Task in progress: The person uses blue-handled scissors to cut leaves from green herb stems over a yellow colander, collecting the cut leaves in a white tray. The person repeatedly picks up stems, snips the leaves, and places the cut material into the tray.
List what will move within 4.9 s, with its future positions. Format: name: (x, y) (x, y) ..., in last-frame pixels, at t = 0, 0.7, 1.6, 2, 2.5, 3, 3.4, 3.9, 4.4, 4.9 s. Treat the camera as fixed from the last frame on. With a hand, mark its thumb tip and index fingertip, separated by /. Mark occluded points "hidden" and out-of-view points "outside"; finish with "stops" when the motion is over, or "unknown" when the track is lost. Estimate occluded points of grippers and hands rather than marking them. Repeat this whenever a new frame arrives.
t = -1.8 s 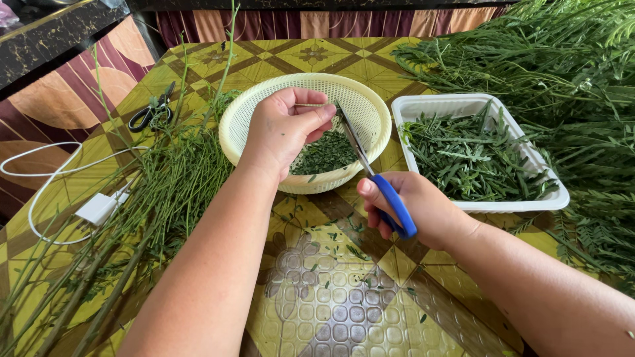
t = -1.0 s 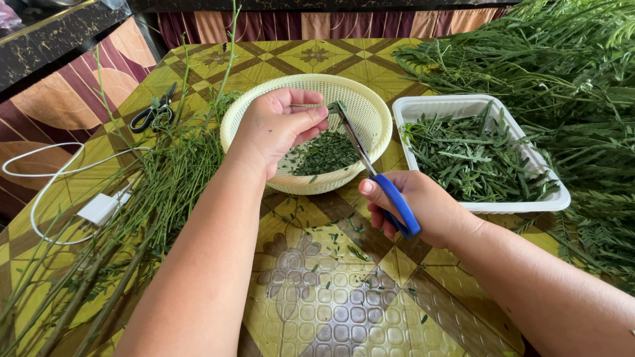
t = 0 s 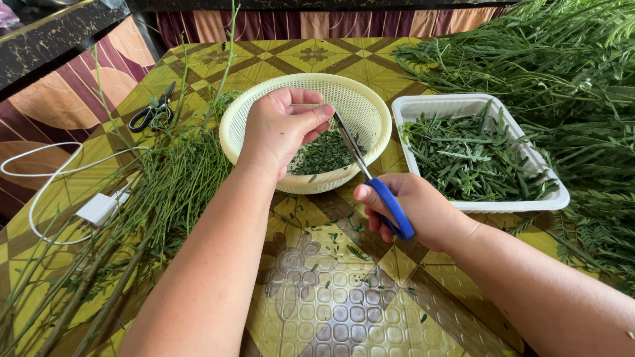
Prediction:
blue-handled scissors: (369, 178) (402, 145) (520, 79) (528, 73) (524, 69) (512, 69) (525, 68) (497, 80) (477, 87) (508, 73)
bunch of green herb sprigs: hidden hidden hidden (465, 150) (450, 110) (456, 109) (459, 98) (430, 83) (416, 81) (448, 83)
left hand: (329, 110)/(321, 102) (324, 118)/(320, 109) (460, 162)/(448, 148) (472, 173)/(463, 150) (446, 99)/(442, 108) (438, 75)/(451, 87) (467, 67)/(466, 87) (419, 42)/(436, 50) (397, 46)/(415, 51) (477, 78)/(448, 72)
right hand: (359, 189)/(370, 214) (387, 161)/(404, 188) (487, 97)/(505, 119) (494, 89)/(510, 113) (489, 85)/(501, 109) (477, 111)/(494, 102) (483, 98)/(496, 93) (459, 110)/(463, 106) (446, 128)/(452, 117) (463, 96)/(469, 87)

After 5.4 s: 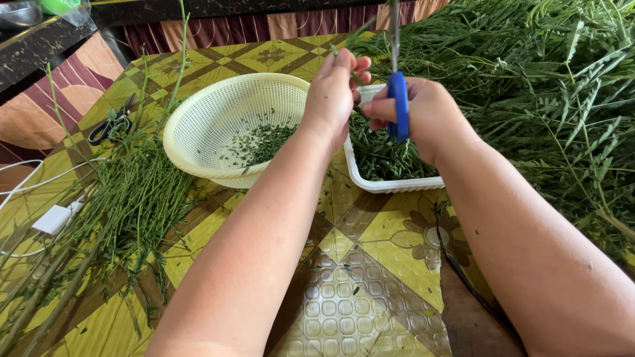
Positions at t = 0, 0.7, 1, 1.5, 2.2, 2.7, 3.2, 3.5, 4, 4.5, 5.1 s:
blue-handled scissors: (396, 73) (394, 71) (409, 57) (382, 49) (320, 64) (314, 79) (350, 62) (379, 42) (316, 88) (305, 93) (339, 71)
bunch of green herb sprigs: (352, 67) (340, 71) (334, 82) (322, 93) (299, 116) (300, 115) (307, 113) (320, 97) (288, 152) (288, 161) (302, 129)
left hand: (341, 52)/(359, 65) (327, 51)/(347, 73) (323, 75)/(329, 102) (307, 89)/(317, 105) (296, 75)/(322, 112) (287, 72)/(310, 88) (301, 103)/(312, 111) (285, 111)/(299, 120) (258, 65)/(290, 78) (276, 77)/(308, 82) (299, 98)/(299, 111)
right hand: (368, 106)/(374, 102) (364, 94)/(370, 100) (369, 80)/(374, 79) (344, 80)/(353, 76) (302, 102)/(311, 93) (300, 128)/(304, 104) (321, 94)/(335, 84) (346, 74)/(360, 67) (300, 133)/(303, 114) (296, 143)/(297, 127) (312, 106)/(325, 97)

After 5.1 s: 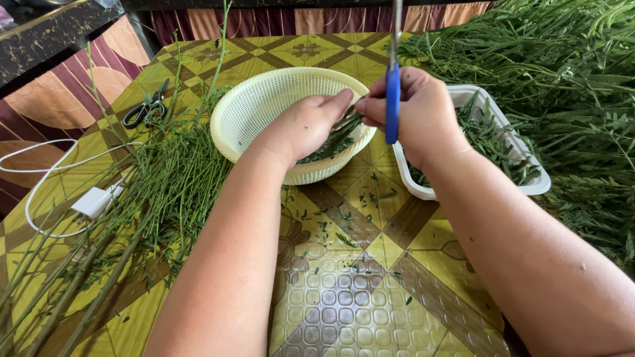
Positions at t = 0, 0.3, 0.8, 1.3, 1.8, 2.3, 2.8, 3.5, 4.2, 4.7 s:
blue-handled scissors: (393, 67) (389, 64) (381, 79) (387, 85) (406, 78) (398, 141) (388, 143) (385, 145) (378, 148) (389, 140)
pale yellow colander: (295, 125) (295, 125) (295, 125) (296, 126) (317, 146) (305, 140) stops
bunch of green herb sprigs: (345, 125) (346, 124) (346, 114) (338, 105) (335, 88) (325, 74) (334, 88) stops
left hand: (347, 93)/(339, 107) (351, 92)/(360, 121) (345, 101)/(341, 126) (332, 104)/(335, 124) (326, 89)/(325, 114) (315, 78)/(315, 104) (329, 86)/(327, 111) (324, 82)/(322, 111) (334, 86)/(333, 113) (324, 87)/(331, 90)
right hand: (361, 102)/(375, 94) (360, 103)/(373, 93) (358, 108)/(373, 99) (367, 130)/(398, 113) (383, 99)/(404, 113) (403, 143)/(399, 190) (374, 150)/(390, 183) (376, 150)/(388, 190) (366, 158)/(385, 191) (379, 146)/(389, 185)

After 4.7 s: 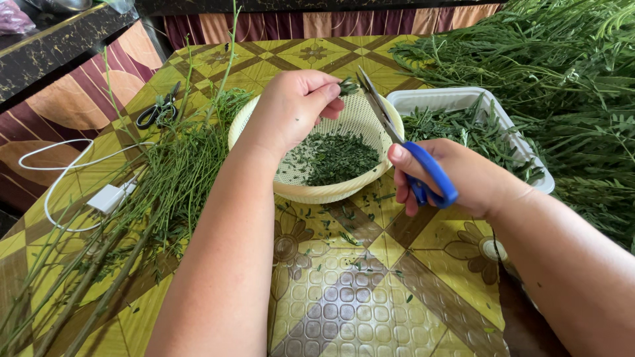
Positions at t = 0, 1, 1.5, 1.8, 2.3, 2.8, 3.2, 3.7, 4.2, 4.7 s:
blue-handled scissors: (401, 143) (397, 150) stops
left hand: (336, 88)/(342, 91) (335, 80)/(333, 81) (338, 82)/(338, 84) (341, 88)/(341, 90) (340, 84)/(337, 86) (340, 83)/(334, 86) (345, 90)/(344, 93) (340, 91)/(338, 86) (341, 89)/(337, 83) (341, 87)/(335, 80)
right hand: (392, 149)/(400, 188) (391, 152)/(396, 193) (386, 156)/(398, 195) (379, 161)/(394, 194) (379, 162)/(396, 195) (382, 160)/(397, 195) (381, 162)/(397, 197) (383, 160)/(400, 195) stops

